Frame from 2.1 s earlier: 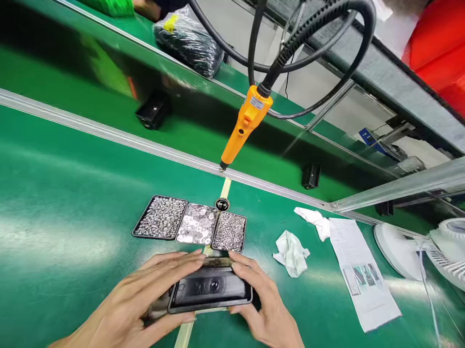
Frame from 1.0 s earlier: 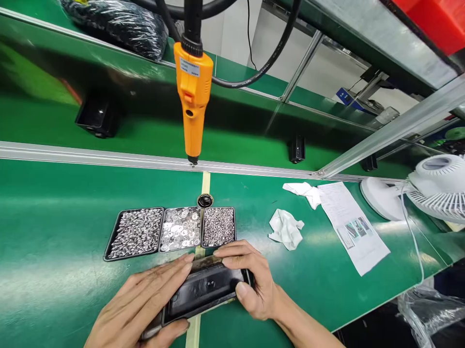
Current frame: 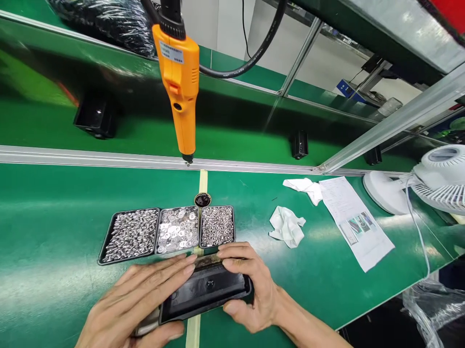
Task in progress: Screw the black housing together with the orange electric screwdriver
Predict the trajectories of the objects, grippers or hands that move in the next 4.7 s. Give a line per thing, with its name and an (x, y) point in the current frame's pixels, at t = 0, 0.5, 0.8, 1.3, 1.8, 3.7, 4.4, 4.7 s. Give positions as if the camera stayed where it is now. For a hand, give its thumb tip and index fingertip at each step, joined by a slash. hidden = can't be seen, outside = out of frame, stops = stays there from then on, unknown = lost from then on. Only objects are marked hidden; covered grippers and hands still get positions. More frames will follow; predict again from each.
left hand: (178, 320)/(188, 272) (176, 309)/(187, 274) (180, 310)/(187, 274) (159, 245)/(164, 238) (173, 224)/(172, 228) (127, 250)/(136, 234) (141, 236)/(144, 236) (145, 231)/(153, 228)
right hand: (227, 317)/(226, 267) (226, 316)/(224, 266) (229, 297)/(224, 269) (227, 296)/(221, 265) (227, 297)/(219, 265) (237, 317)/(219, 254) (249, 300)/(229, 249) (250, 229)/(234, 203)

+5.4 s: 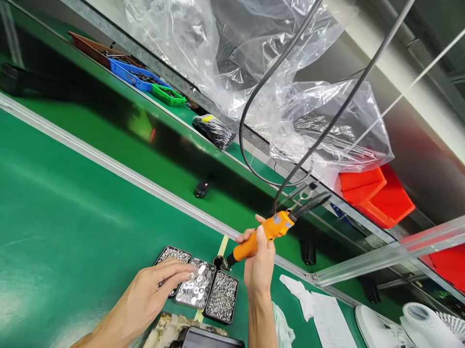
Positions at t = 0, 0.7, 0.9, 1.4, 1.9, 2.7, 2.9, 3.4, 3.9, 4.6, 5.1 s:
black plastic housing: (211, 340) (211, 340) (211, 340) (211, 340) (211, 340) outside outside outside outside stops
orange electric screwdriver: (260, 238) (274, 270) (272, 270) (271, 275) (269, 271) (260, 241) (255, 240) (254, 240) (258, 240) stops
small silver screw: hidden (203, 309) (201, 310) (199, 309) (200, 312) (219, 257) stops
left hand: (187, 271)/(193, 276) (194, 302)/(209, 280) (195, 301)/(209, 281) (191, 303)/(211, 280) (196, 308)/(211, 286) outside/(218, 323) outside/(219, 326) outside/(217, 327) outside/(218, 329) outside/(217, 325) outside/(217, 324)
right hand: (262, 227)/(260, 219) (264, 255)/(254, 264) (261, 257)/(251, 266) (251, 261)/(244, 269) (250, 255)/(242, 266) (247, 227)/(249, 233) (244, 227)/(245, 233) stops

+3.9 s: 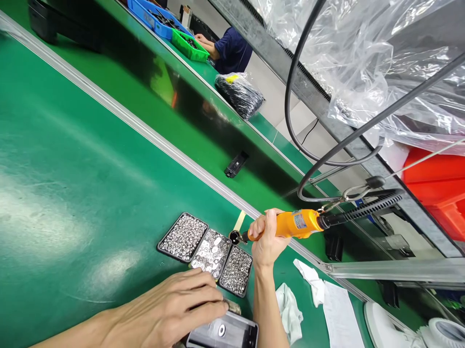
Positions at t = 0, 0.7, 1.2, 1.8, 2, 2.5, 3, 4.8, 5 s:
black plastic housing: (222, 332) (221, 332) (221, 333) (219, 339) (219, 343) (219, 344) (218, 339) hidden (227, 292)
orange electric screwdriver: (284, 225) (284, 224) (284, 223) (285, 225) (311, 234) outside outside (278, 190) (278, 190)
small silver screw: (236, 237) (237, 238) (237, 237) (239, 240) (245, 250) outside (224, 339) hidden hidden
right hand: (272, 208)/(271, 215) (271, 207)/(272, 214) (269, 207)/(271, 214) (275, 209)/(274, 215) (300, 217)/(296, 223) (341, 342)/(324, 337) (305, 331)/(291, 324) (287, 284)/(290, 266) (288, 308)/(285, 297)

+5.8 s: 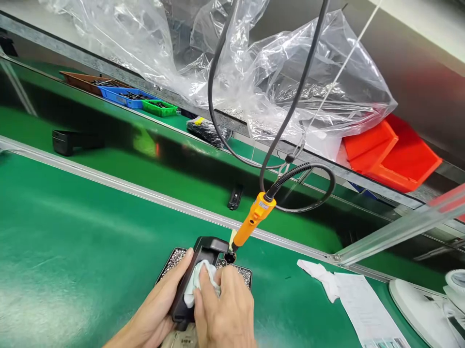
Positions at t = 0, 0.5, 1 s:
crumpled pale green cloth: (201, 281) (191, 299) (189, 303)
left hand: (198, 255)/(207, 255) (197, 256)/(206, 266) (197, 257)/(207, 262)
right hand: (198, 294)/(199, 274) (202, 292)/(196, 285) (203, 292)/(198, 281)

